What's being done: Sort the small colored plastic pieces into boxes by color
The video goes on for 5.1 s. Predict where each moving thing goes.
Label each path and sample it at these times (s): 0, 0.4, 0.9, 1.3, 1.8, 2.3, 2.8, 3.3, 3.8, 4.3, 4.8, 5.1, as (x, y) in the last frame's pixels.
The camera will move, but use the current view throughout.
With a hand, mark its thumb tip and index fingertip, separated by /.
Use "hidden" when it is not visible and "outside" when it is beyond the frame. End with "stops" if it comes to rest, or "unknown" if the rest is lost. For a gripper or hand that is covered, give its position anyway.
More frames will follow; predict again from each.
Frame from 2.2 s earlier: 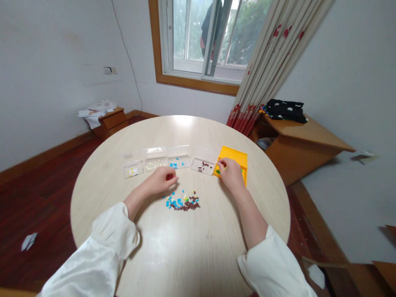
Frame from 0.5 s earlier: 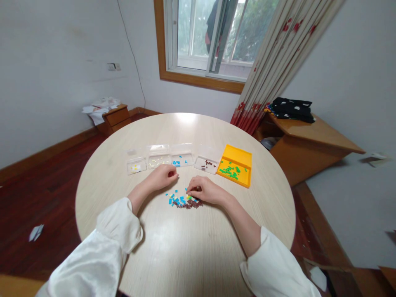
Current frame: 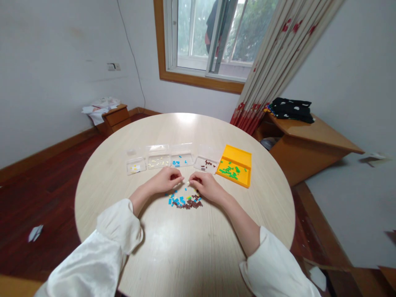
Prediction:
cream plastic piece: (188, 182) (186, 182) (158, 159) (156, 160) (155, 161) hidden hidden hidden hidden hidden hidden hidden
cream plastic piece: hidden hidden hidden hidden hidden (179, 189) (182, 187) (186, 181) (187, 177) (173, 162) (154, 159) (155, 161)
left hand: (183, 179)/(179, 184) (186, 181)/(181, 188) (158, 158)/(157, 162) (155, 161)/(157, 162) (155, 161)/(157, 161) (156, 160)/(158, 161) (160, 158)/(158, 165) (184, 178)/(181, 181) (188, 179)/(185, 180) (171, 164)/(172, 166) (153, 161)/(155, 161) (154, 161)/(156, 162)
right hand: (190, 182)/(188, 185) (188, 180)/(186, 183) (177, 196)/(171, 199) (178, 197)/(170, 197) (178, 197)/(169, 198) (183, 189)/(178, 191) (188, 185)/(181, 187) (189, 181)/(186, 183) (188, 178)/(186, 179) (184, 191)/(178, 195) (184, 194)/(176, 199) (184, 193)/(176, 195)

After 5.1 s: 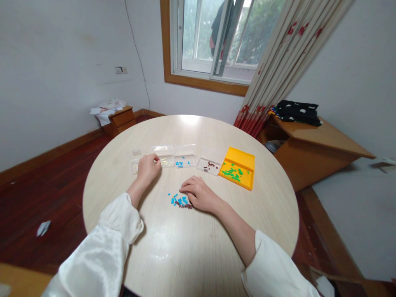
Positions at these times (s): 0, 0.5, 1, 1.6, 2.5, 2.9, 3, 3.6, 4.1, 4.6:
cream plastic piece: hidden (179, 188) (189, 180) (192, 179) (190, 176) (188, 176) (183, 170) (162, 159) (162, 161) hidden
left hand: (157, 161)/(159, 162) (158, 161)/(160, 162) (159, 161)/(160, 162) (161, 160)/(162, 161) (190, 179)/(190, 180) (187, 176)/(186, 177) (182, 171)/(182, 172) (161, 159)/(163, 160) stops
right hand: (187, 192)/(178, 194) (186, 191)/(177, 190) (194, 183)/(188, 183) (195, 180)/(191, 180) (193, 179)/(190, 179) (193, 179)/(191, 180) (193, 180)/(190, 182) (181, 199)/(175, 196) (178, 199)/(173, 195) (187, 185)/(183, 186)

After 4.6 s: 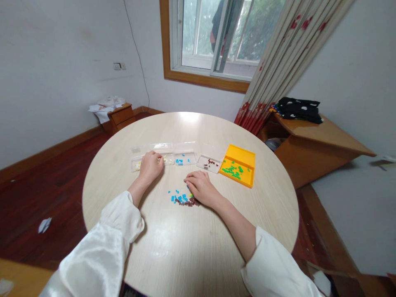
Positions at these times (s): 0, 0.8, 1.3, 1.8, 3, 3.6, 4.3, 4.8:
white plastic piece: (185, 181) (188, 178) (192, 177) (194, 169) (192, 173) (151, 157) (137, 164) hidden
left hand: (161, 158)/(163, 160) (161, 158)/(161, 159) (160, 157)/(161, 160) (181, 167)/(179, 171) (191, 175)/(191, 177) (149, 157)/(149, 157) (135, 165)/(135, 165) (136, 164)/(136, 165)
right hand: (187, 182)/(183, 184) (189, 181)/(185, 181) (194, 178)/(190, 180) (196, 174)/(191, 170) (193, 175)/(195, 175) (193, 193)/(192, 194) (194, 190)/(192, 193) (195, 188)/(194, 191)

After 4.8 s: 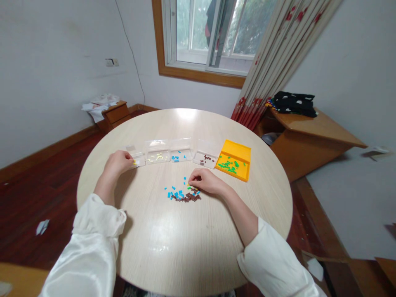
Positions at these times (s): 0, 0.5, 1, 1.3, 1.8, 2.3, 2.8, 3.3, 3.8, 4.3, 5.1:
yellow plastic piece: (189, 184) (192, 178) (190, 174) (189, 174) (187, 174) (178, 168) (170, 161) (140, 157) hidden hidden hidden
yellow plastic piece: hidden hidden hidden hidden (196, 183) (194, 182) (194, 183) (193, 179) (195, 176) (193, 167) (186, 171)
left hand: (131, 162)/(132, 163) (146, 153)/(150, 153) (190, 177)/(190, 177) (187, 175)/(188, 177) (186, 174)/(186, 176) (184, 172)/(185, 174) (167, 161)/(170, 163) (139, 155)/(139, 158) (137, 160)/(138, 160) (161, 157)/(161, 158) (188, 172)/(186, 173)
right hand: (191, 183)/(190, 186) (193, 176)/(191, 179) (191, 176)/(191, 176) (195, 176)/(192, 177) (198, 183)/(199, 183) (196, 183)/(194, 183) (195, 183)/(193, 186) (196, 178)/(193, 182) (196, 174)/(194, 177) (192, 169)/(192, 169) (186, 170)/(187, 171)

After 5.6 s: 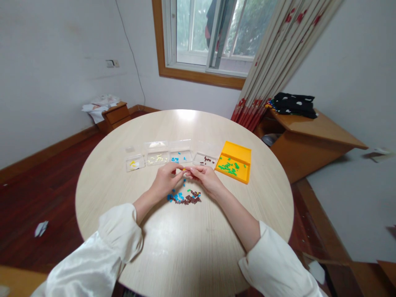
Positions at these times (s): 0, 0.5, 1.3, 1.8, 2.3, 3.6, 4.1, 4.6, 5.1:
yellow plastic piece: (184, 171) (180, 169) (177, 169) (177, 169) (179, 171) (184, 179) stops
yellow plastic piece: hidden hidden (198, 192) (198, 184) (197, 183) (185, 176) stops
left hand: (184, 171)/(185, 171) (180, 171)/(180, 172) (176, 172)/(177, 172) (175, 172)/(176, 172) (179, 173)/(178, 173) (185, 181)/(187, 180) (185, 181)/(187, 180) (186, 177)/(188, 179) (185, 176)/(183, 177)
right hand: (189, 168)/(184, 168) (190, 180)/(190, 180) (197, 193)/(200, 191) (199, 183)/(198, 186) (200, 183)/(197, 186) (189, 177)/(186, 178) stops

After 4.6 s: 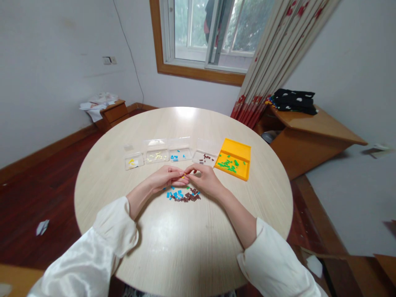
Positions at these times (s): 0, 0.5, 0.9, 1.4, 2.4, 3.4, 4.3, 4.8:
yellow plastic piece: (183, 176) (183, 174) (158, 155) (132, 159) (131, 162) hidden hidden hidden
yellow plastic piece: (184, 174) (184, 173) (159, 154) (132, 158) (133, 161) hidden hidden hidden
blue plastic piece: (184, 178) (184, 178) (184, 178) (184, 178) (184, 178) (183, 177) (185, 171) (171, 157)
left hand: (186, 175)/(188, 177) (184, 174)/(183, 174) (162, 155)/(158, 156) (133, 156)/(130, 162) (130, 150)/(133, 154) (154, 155)/(149, 162) (188, 171)/(185, 176) (172, 158)/(172, 159)

